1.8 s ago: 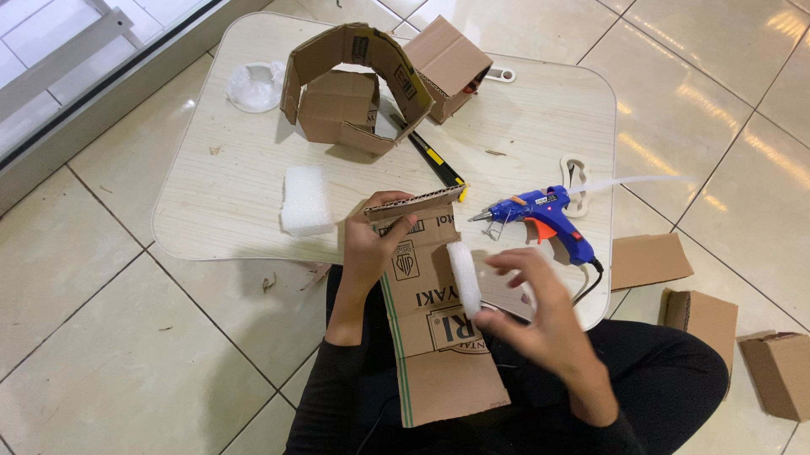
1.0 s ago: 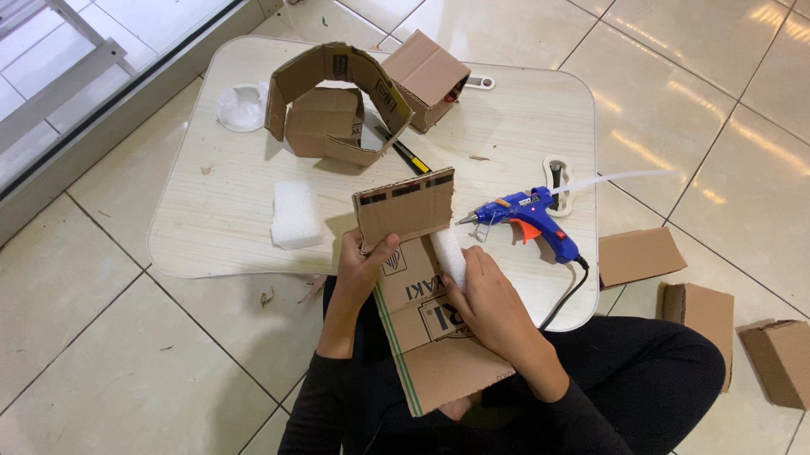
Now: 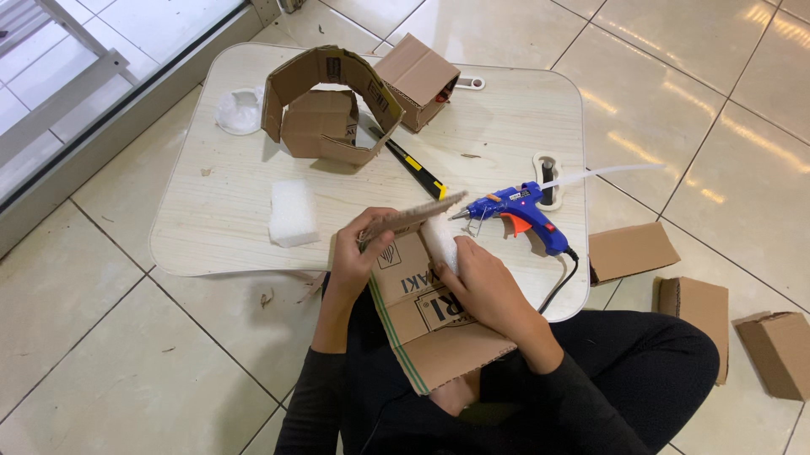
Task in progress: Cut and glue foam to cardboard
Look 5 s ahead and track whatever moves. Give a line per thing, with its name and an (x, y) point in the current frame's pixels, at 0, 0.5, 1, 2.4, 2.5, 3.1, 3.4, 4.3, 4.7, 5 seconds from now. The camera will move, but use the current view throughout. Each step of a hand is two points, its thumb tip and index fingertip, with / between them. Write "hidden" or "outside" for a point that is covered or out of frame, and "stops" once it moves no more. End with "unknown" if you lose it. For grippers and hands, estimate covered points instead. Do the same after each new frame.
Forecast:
left hand: (393, 229)/(401, 217) (382, 226)/(399, 215) (404, 235)/(403, 226) (375, 224)/(378, 257) (375, 227)/(376, 260) (378, 221)/(392, 252) (365, 234)/(384, 249) (367, 233)/(383, 246) (372, 233)/(387, 237) (368, 228)/(387, 240)
right hand: (440, 265)/(453, 256) (441, 267)/(453, 257) (434, 274)/(447, 246) (458, 243)/(453, 236) (458, 244)/(454, 237) (448, 245)/(442, 230) (448, 245)/(443, 238) (453, 247)/(443, 245) (453, 247)/(442, 248) (453, 245)/(442, 257)

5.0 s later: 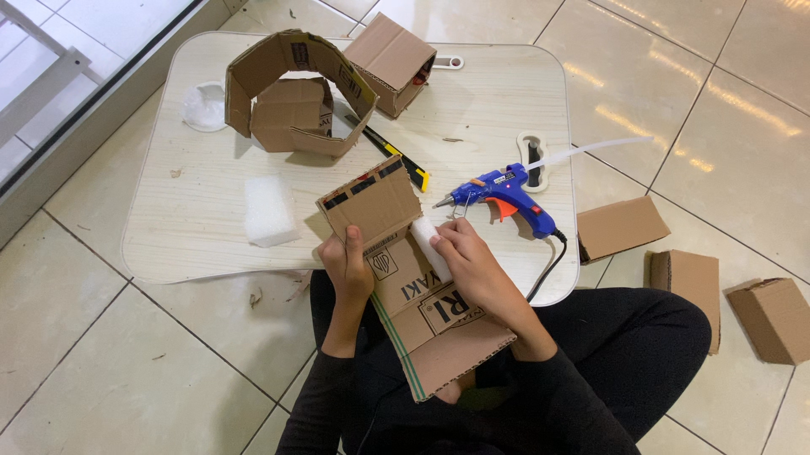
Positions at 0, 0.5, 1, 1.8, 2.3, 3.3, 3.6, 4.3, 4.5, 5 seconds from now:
printed cardboard strip with green stripes: (409, 281) (410, 282) (409, 281) (410, 283) (411, 286) (418, 295) (422, 297) (426, 307) stops
left hand: (345, 222)/(367, 233) (376, 220)/(379, 240) (371, 217)/(382, 224) (365, 220)/(359, 234) (387, 233)/(385, 219) (404, 257)/(414, 228) (415, 290)/(416, 232) (394, 289)/(422, 241) (395, 289)/(422, 240) (399, 292)/(430, 238)
right hand: (437, 234)/(427, 247) (433, 230)/(427, 247) (417, 251)/(430, 229) (425, 247)/(431, 231) (418, 249)/(429, 231) (428, 248)/(431, 245) (430, 247)/(428, 233) (435, 278)/(430, 223) (453, 301)/(434, 233) (465, 298)/(428, 232)

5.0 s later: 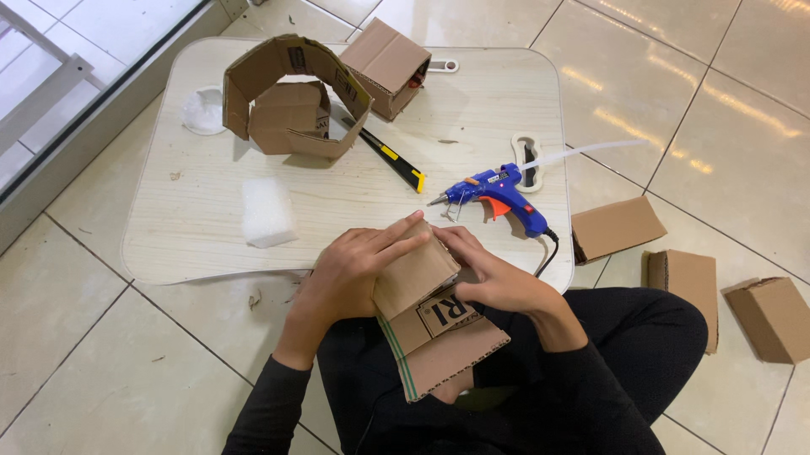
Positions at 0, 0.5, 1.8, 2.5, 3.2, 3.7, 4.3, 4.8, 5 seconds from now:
printed cardboard strip with green stripes: (424, 307) (422, 307) (429, 295) (431, 291) stops
blue hot glue gun: (499, 188) (499, 188) (523, 206) (506, 183) (535, 211) (546, 228) (559, 255) (561, 245) (551, 227)
left hand: (395, 291)/(426, 237) (404, 297)/(433, 239) (381, 188)/(381, 203) (375, 180)/(378, 189) (375, 181)/(377, 194) (375, 184)/(377, 196) (375, 186)/(371, 199) (374, 186)/(374, 192) (373, 186)/(371, 200)
right hand: (460, 296)/(424, 232) (489, 244)/(483, 218) (510, 245)/(540, 218) (502, 220)/(529, 184) (537, 253)/(564, 211) (550, 267)/(571, 229) (567, 298)/(584, 257) (568, 280)/(587, 243) (559, 266)/(579, 224)

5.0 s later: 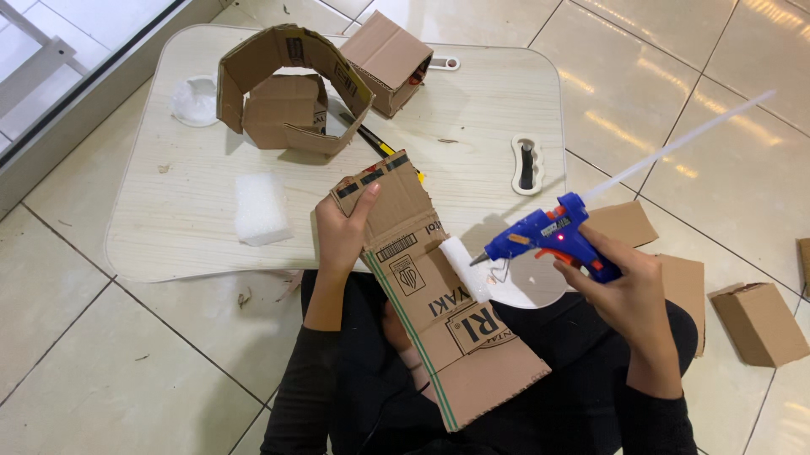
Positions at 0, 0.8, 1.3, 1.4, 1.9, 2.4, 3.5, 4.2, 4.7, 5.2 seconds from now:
white foam piece: (464, 268) (466, 270) (468, 271) (466, 270) (465, 269) (465, 265) (447, 246) hidden hidden hidden
blue hot glue gun: (554, 231) (566, 251) (542, 214) (541, 211) (551, 195) (517, 186) (523, 190) stops
left hand: (374, 186)/(372, 200) (376, 187)/(374, 196) (374, 184)/(376, 203) (375, 181)/(376, 201) (374, 178)/(376, 196) (370, 179)/(373, 188) (372, 207)/(391, 196) (443, 248)/(425, 239) (453, 259)/(439, 234) (450, 259)/(444, 241)
right hand: (560, 271)/(581, 229) (575, 285)/(589, 248) (550, 247)/(568, 211) (548, 245)/(569, 208) (541, 234)/(570, 200) (521, 219)/(544, 191) (457, 277)/(452, 254) (453, 273)/(452, 262) (463, 279)/(451, 251) (460, 260)/(453, 237)

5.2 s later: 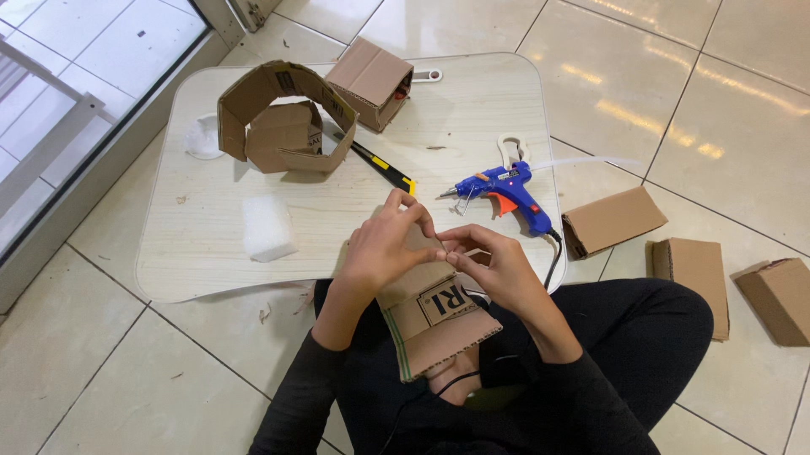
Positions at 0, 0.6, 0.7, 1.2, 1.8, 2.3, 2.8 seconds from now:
left hand: (437, 259)/(429, 242) (439, 256)/(437, 231) (439, 252)/(438, 230) (435, 238)/(441, 238) (439, 236)/(442, 228) (436, 279)/(438, 242) (425, 237)/(422, 232)
right hand: (447, 259)/(440, 238) (443, 261)/(443, 227) (443, 259)/(444, 226) (445, 263)/(448, 241) (440, 268)/(447, 268) stops

